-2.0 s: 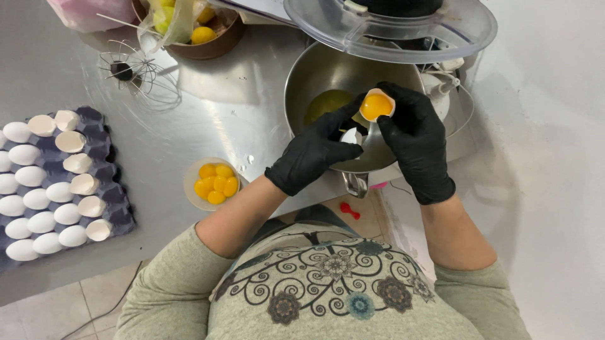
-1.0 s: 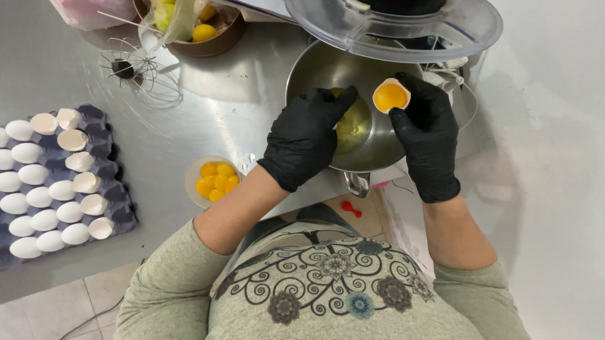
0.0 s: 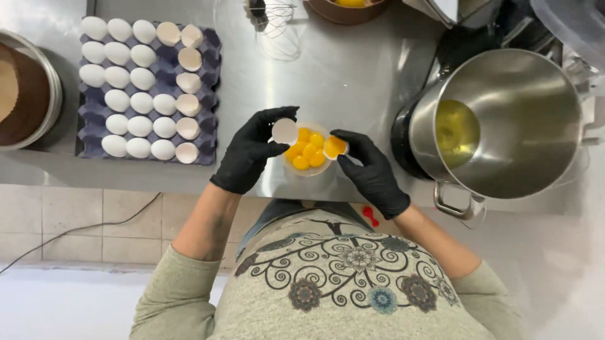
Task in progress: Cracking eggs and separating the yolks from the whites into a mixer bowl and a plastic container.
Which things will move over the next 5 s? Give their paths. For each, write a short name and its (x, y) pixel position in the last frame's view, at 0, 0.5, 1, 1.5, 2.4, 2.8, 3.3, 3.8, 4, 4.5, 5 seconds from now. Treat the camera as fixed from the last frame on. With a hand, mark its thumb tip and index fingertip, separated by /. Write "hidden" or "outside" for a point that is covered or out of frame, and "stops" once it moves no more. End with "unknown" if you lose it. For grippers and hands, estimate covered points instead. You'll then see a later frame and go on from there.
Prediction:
white eggshell half: (336, 146) (316, 153) (293, 154) (160, 66) (151, 61) stops
white eggshell half: (285, 131) (280, 160) (292, 151) (159, 63) (151, 60) stops
white egg: (164, 104) (164, 104) (164, 104) (164, 104) (164, 89) (356, 144) (483, 154) (500, 155) (508, 156) (496, 149) (437, 121)
left hand: (290, 146)/(283, 107) (304, 172)/(301, 140) (322, 161)/(317, 125) (202, 73)/(182, 41) (187, 102)/(168, 75) (346, 151)/(338, 123) (433, 156)/(428, 126) (398, 127)/(393, 110) (390, 127)/(393, 116) (400, 132)/(402, 114) (427, 137)/(433, 101)
right hand: (337, 157)/(341, 132) (333, 156)/(324, 135) (326, 159)/(322, 130) (345, 154)/(343, 128) (354, 148)/(353, 131) (343, 165)/(361, 124) (449, 166)/(490, 142) (472, 161)/(512, 141) (482, 157)/(524, 142) (473, 155)/(505, 138) (434, 127)/(438, 107)

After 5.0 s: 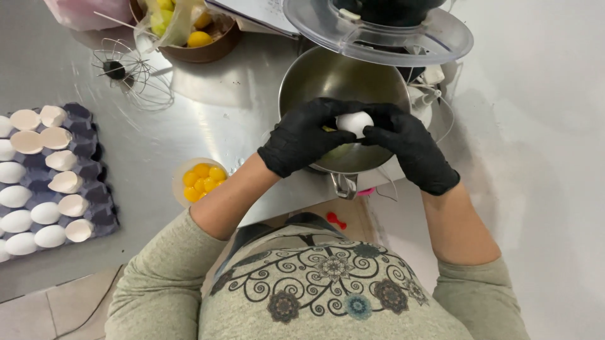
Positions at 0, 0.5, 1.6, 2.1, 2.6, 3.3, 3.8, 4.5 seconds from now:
white egg: (354, 124) (340, 120) (339, 115) (345, 117) (334, 117) (332, 119) (336, 117) (338, 121)
white eggshell half: hidden hidden hidden hidden (370, 114) (362, 127) (361, 129) (355, 135)
left hand: (356, 137)/(352, 104) (341, 128)/(336, 102) (351, 122)/(333, 106) (340, 117)/(329, 103) (332, 118)/(329, 99) (338, 126)/(327, 101) (336, 127)/(327, 97) (335, 136)/(346, 103)
right hand: (360, 127)/(360, 107) (335, 134)/(348, 110) (332, 123)/(346, 107) (347, 122)/(356, 103) (358, 126)/(370, 95) (352, 141)/(369, 111) (347, 140)/(369, 112) (346, 146)/(364, 117)

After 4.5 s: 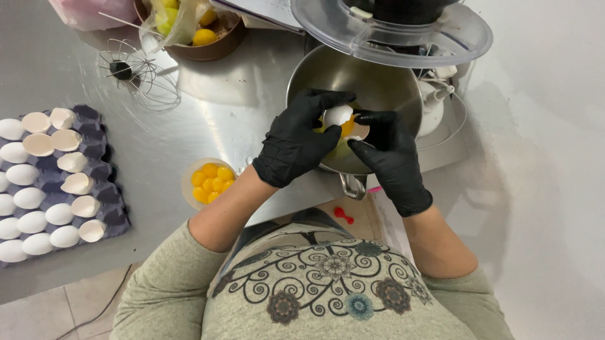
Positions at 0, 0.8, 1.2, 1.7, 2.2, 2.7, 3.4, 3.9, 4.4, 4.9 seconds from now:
white egg: (337, 116) (337, 107) (337, 103) (331, 115) (332, 119) (329, 124) (323, 128) (316, 121) (317, 119) (274, 130)
white eggshell half: (357, 130) (356, 125) (366, 121) (370, 119) (362, 123) (358, 124) (353, 128) (366, 126) stops
left hand: (335, 132)/(346, 98) (330, 126)/(343, 87) (319, 119)/(355, 82) (333, 130)/(340, 92) (335, 132)/(336, 96) (340, 135)/(337, 101) (342, 139)/(333, 106) (340, 131)/(335, 96) (343, 128)/(332, 94) (295, 140)/(280, 99)
right hand: (348, 141)/(366, 111) (349, 140)/(372, 104) (357, 136)/(380, 104) (359, 135)/(385, 103) (356, 139)/(378, 103) (354, 141)/(372, 105) (346, 143)/(361, 110) (361, 136)/(366, 108) (357, 137)/(368, 107) (363, 131)/(363, 102)

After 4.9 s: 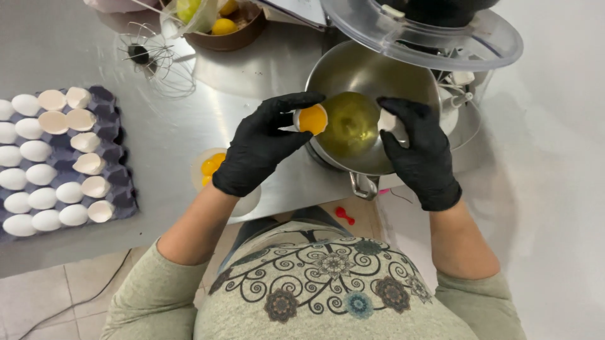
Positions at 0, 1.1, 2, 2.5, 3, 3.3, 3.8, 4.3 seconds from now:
white egg: (311, 119) (224, 166) (59, 144) stops
white egg: (70, 192) (70, 192) (70, 192) (86, 192) (4, 200) (275, 164) (453, 136) (450, 138)
white eggshell half: (389, 122) (255, 152) (59, 144) stops
left hand: (313, 135)/(302, 93) (262, 166)/(241, 145) (138, 161)/(127, 140) (152, 181)/(148, 161) (182, 167)/(163, 147) (308, 163)/(293, 141) (342, 137)/(333, 119) (331, 137)/(325, 120)
right hand: (380, 130)/(383, 102) (266, 158)/(268, 131) (299, 150)/(294, 132) (288, 152)/(284, 135) (281, 180)/(273, 150) (302, 174)/(309, 141) (437, 146)/(466, 121) (430, 149)/(458, 126)

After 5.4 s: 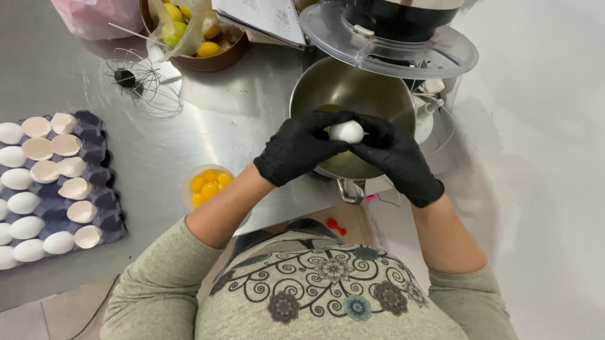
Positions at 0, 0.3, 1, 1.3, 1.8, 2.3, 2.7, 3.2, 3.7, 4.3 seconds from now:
white egg: (347, 132) (344, 131) (340, 134) (342, 133) (344, 134) (346, 132) (350, 126) (352, 120) (339, 127) (335, 129)
left hand: (347, 146)/(345, 113) (345, 140)/(342, 108) (341, 142)/(336, 114) (344, 141)/(339, 114) (343, 147)/(344, 132) (347, 145)/(343, 132) (351, 135)/(349, 121) (355, 128)/(352, 111) (337, 129)/(334, 118) (336, 132)/(333, 111)
right hand: (354, 146)/(359, 117) (345, 145)/(354, 117) (343, 145)/(350, 120) (344, 146)/(348, 119) (340, 149)/(351, 128) (341, 146)/(350, 126) (342, 138)/(353, 120) (350, 133)/(362, 110) (355, 138)/(362, 114) (365, 150)/(377, 121)

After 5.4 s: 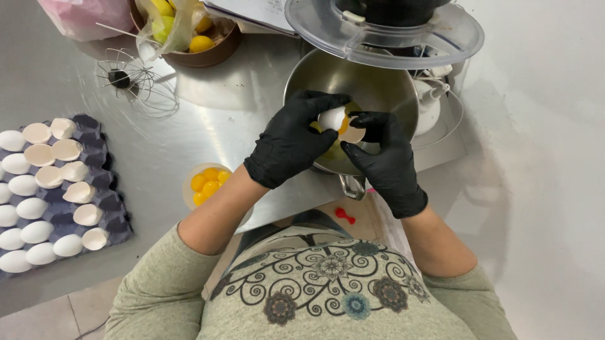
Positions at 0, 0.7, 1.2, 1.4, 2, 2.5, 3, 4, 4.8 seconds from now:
white egg: (332, 119) (330, 115) (341, 111) (337, 117) (331, 121) (332, 126) (331, 125) (325, 120) (328, 117)
white eggshell half: (353, 131) (352, 129) (361, 128) (366, 126) (360, 126) (355, 129) (355, 128) (409, 103) (360, 121)
left hand: (337, 133)/(339, 96) (349, 125)/(340, 84) (353, 108)/(364, 84) (323, 129)/(357, 93) (342, 134)/(340, 96) (328, 144)/(337, 107) (342, 141)/(332, 102) (328, 131)/(331, 98) (326, 131)/(316, 97)
right hand: (341, 142)/(362, 115) (342, 145)/(364, 123) (353, 143)/(374, 124) (354, 139)/(376, 121) (352, 142)/(375, 120) (352, 141)/(365, 115) (349, 141)/(362, 110) (401, 113)/(396, 82) (351, 131)/(363, 100)

